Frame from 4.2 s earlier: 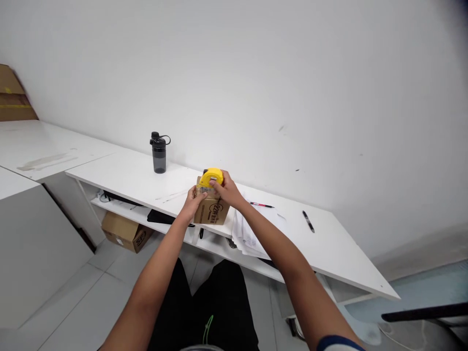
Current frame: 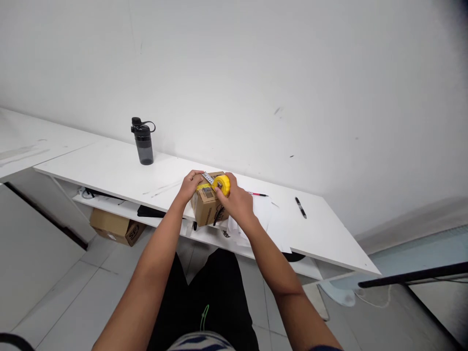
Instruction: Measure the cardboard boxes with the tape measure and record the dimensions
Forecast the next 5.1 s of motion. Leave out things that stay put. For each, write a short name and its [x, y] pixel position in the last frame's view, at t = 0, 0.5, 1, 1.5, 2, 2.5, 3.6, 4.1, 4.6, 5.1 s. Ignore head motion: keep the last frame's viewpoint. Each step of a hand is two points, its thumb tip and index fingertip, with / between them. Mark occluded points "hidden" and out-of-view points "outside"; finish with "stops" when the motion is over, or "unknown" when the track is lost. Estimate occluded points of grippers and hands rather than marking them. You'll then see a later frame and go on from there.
yellow tape measure: [222, 185] [203, 168] [205, 170] [207, 170] [219, 160] [184, 169] [174, 177] [200, 183] [219, 190] [220, 190]
small cardboard box with yellow tape: [208, 202] [209, 201] [209, 203] [209, 203] [209, 198] [179, 203] [190, 203] [189, 200] stops
left hand: [202, 178]/[205, 174] [199, 176]/[198, 170] [201, 175]/[199, 169] [202, 176]/[199, 171] [195, 179]/[193, 173] [157, 188]/[152, 187] [164, 184]/[170, 179] stops
right hand: [218, 189]/[226, 175] [200, 173]/[206, 158] [201, 176]/[206, 159] [204, 176]/[209, 159] [217, 163]/[227, 151] [183, 172]/[192, 159] [174, 181]/[173, 164] [202, 189]/[200, 173] [220, 196]/[219, 179] [220, 198]/[221, 180]

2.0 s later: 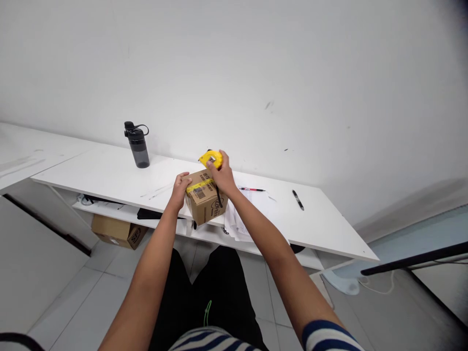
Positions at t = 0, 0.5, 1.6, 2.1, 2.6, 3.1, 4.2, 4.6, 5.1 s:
yellow tape measure: [211, 159] [177, 170] [168, 178] [195, 183] [214, 188] [215, 188] [212, 185] [208, 185] [168, 177]
small cardboard box with yellow tape: [205, 197] [176, 204] [186, 204] [185, 200] [185, 197] [186, 198] [186, 198] [186, 198] [186, 203]
left hand: [189, 179]/[187, 174] [152, 191]/[148, 190] [159, 186]/[164, 180] [161, 186]/[166, 180] [161, 185]/[167, 179] [162, 185]/[167, 179] [161, 186]/[167, 179] [161, 186]/[167, 180] [160, 184]/[160, 178]
right hand: [209, 162]/[218, 149] [176, 173]/[184, 160] [168, 183]/[166, 166] [196, 188]/[193, 173] [214, 194]/[212, 178] [214, 196]/[214, 178] [211, 192]/[212, 174] [208, 192]/[209, 175] [169, 182]/[168, 166]

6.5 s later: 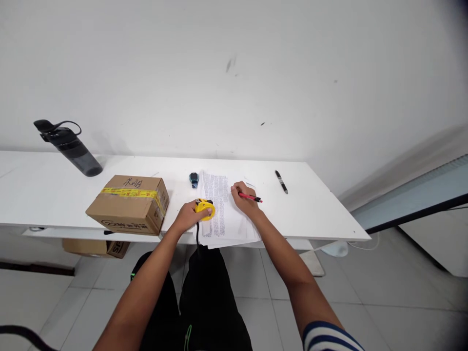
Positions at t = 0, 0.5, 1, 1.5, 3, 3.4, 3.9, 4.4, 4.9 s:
yellow tape measure: [205, 210] [205, 209] [205, 210] [205, 210] [205, 211] [204, 211] [175, 241] [90, 194] [101, 201]
small cardboard box with yellow tape: [129, 204] [129, 204] [129, 204] [129, 204] [129, 204] [129, 204] [129, 204] [130, 225] [142, 223]
red pen: [249, 197] [242, 196] [242, 196] [242, 196] [245, 195] [241, 199] [202, 202] stops
left hand: [211, 210]/[206, 211] [210, 211]/[207, 209] [210, 211]/[208, 209] [210, 211]/[208, 209] [209, 212]/[207, 210] [210, 212]/[205, 210] [175, 265]/[171, 229] [81, 217]/[91, 205] [92, 216]/[99, 203]
right hand: [232, 187]/[233, 189] [229, 192]/[228, 201] [228, 194]/[229, 203] [229, 194]/[229, 203] [232, 193]/[232, 203] [228, 193]/[229, 201] [192, 230]/[185, 203] [85, 202]/[104, 194] [92, 211]/[111, 199]

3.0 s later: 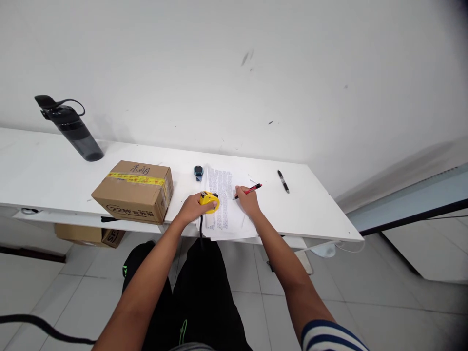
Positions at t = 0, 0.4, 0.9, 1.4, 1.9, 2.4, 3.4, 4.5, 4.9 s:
yellow tape measure: [210, 203] [209, 203] [185, 228] [97, 176] [106, 184] [168, 191] [176, 191] stops
small cardboard box with yellow tape: [135, 191] [135, 191] [135, 191] [134, 212] [145, 211] [144, 203] stops
red pen: [249, 190] [245, 194] [218, 188] stops
left hand: [214, 204]/[211, 202] [215, 204]/[209, 203] [188, 250]/[183, 215] [87, 199]/[95, 188] [97, 199]/[103, 187] [99, 198]/[106, 187] stops
right hand: [236, 187]/[236, 197] [233, 187]/[233, 195] [203, 218]/[194, 193] [93, 183]/[111, 177] [98, 194]/[117, 184] [165, 201]/[178, 192] [174, 201]/[183, 192] [175, 201]/[184, 191] [171, 201]/[180, 192]

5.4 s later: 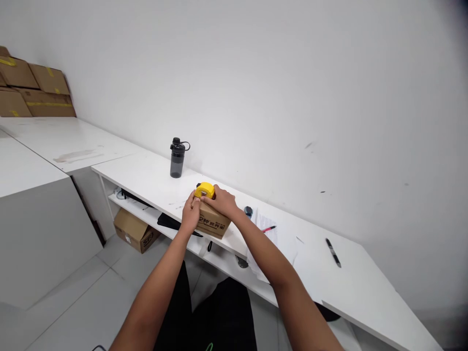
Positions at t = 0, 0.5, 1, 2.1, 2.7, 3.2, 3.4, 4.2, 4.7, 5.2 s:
yellow tape measure: [205, 191] [218, 183] [212, 184] [246, 215] [237, 209] [209, 190] [210, 186] [212, 188] [213, 187] [227, 192]
small cardboard box with yellow tape: [213, 217] [219, 211] [219, 209] [219, 207] [217, 206] [219, 208] [219, 208] [214, 213] [218, 213] [219, 215]
left hand: [198, 199]/[196, 190] [207, 191]/[199, 182] [209, 194]/[208, 189] [209, 194]/[208, 188] [206, 194]/[205, 188] [204, 194]/[203, 189] [204, 196]/[201, 188] [199, 197]/[196, 193] [208, 197]/[201, 184] [207, 197]/[209, 188]
right hand: [203, 198]/[212, 196] [215, 184]/[221, 187] [211, 188]/[216, 188] [242, 221]/[249, 220] [232, 213]/[241, 212] [207, 196]/[215, 192] [204, 190]/[212, 190] [210, 193]/[215, 193] [212, 195]/[216, 190] [226, 200]/[229, 196]

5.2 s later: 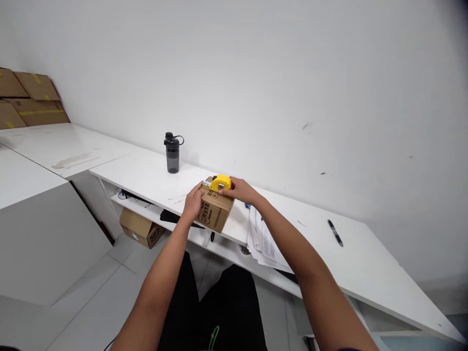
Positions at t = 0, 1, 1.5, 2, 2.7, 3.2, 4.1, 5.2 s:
yellow tape measure: [221, 183] [249, 198] [252, 200] [209, 180] [262, 237] [259, 216] [252, 218] [277, 229]
small cardboard box with yellow tape: [215, 207] [216, 203] [217, 202] [214, 207] [216, 192] stops
red pen: [270, 213] [270, 213] [270, 213] [270, 213] [270, 213] [271, 210] hidden [286, 224]
white printed paper sheets: [271, 242] [271, 242] [271, 242] [271, 242] [271, 242] [271, 242] hidden [287, 245]
left hand: [201, 190]/[203, 181] [202, 191]/[205, 182] [202, 189]/[204, 181] [200, 189]/[203, 182] [240, 221]/[230, 200] [262, 212]/[255, 216] [255, 210]/[250, 207] [281, 220]/[281, 219]
right hand: [219, 191]/[223, 187] [248, 206]/[251, 202] [249, 207]/[254, 205] [207, 187]/[215, 184] [254, 242]/[242, 233] [280, 212]/[275, 208] unknown

